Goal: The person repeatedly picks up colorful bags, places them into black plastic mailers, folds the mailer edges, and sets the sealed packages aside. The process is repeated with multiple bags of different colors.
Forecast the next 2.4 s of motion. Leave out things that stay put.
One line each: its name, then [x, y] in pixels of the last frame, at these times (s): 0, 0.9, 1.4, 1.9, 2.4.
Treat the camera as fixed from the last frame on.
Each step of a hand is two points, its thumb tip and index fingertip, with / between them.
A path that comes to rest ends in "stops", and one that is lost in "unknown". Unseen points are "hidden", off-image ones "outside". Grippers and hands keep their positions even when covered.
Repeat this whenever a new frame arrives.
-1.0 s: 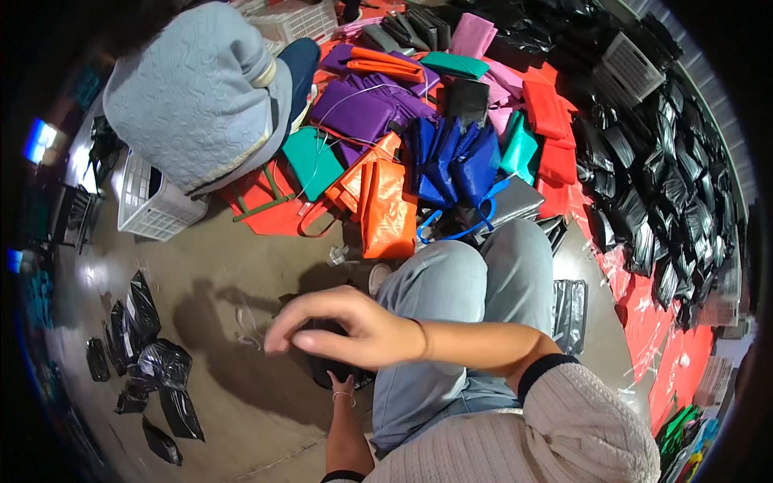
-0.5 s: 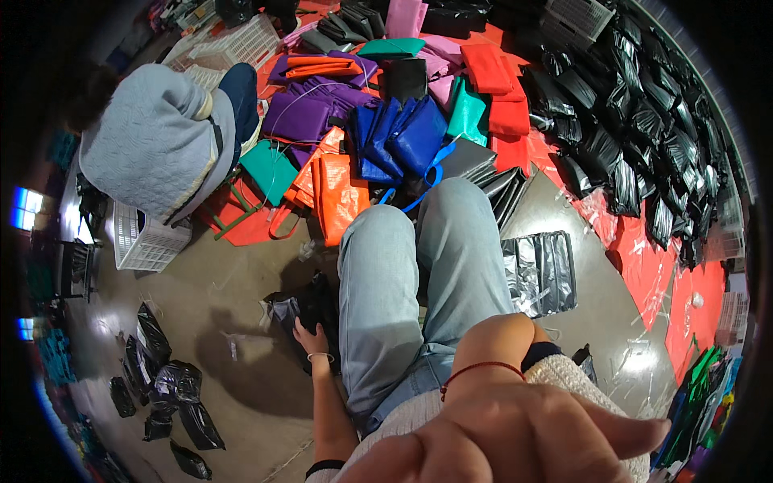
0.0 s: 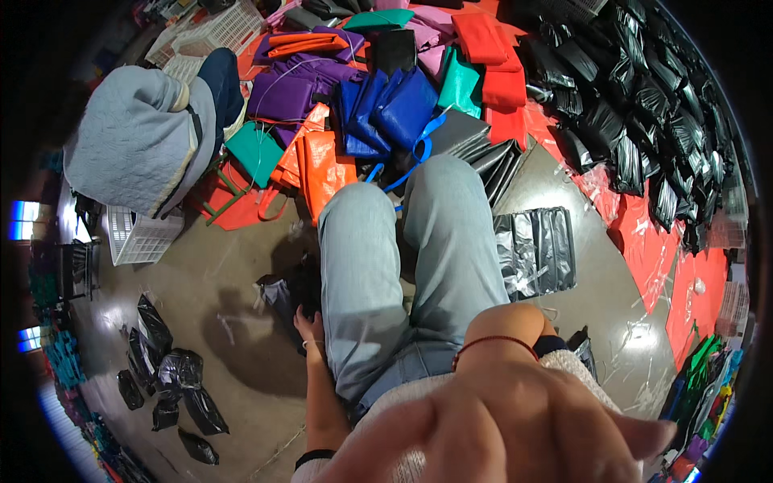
folded blue bag: [406, 109] [411, 95] [423, 72] [331, 234] [280, 252]
left hand: [316, 311]/[298, 302] [316, 321]/[308, 308] [295, 248]/[272, 227] [320, 291]/[278, 224] [290, 324]/[229, 299]
right hand: outside [389, 126]/[394, 111] [453, 85]/[468, 68] [418, 234]/[343, 156] [362, 146]/[358, 113]

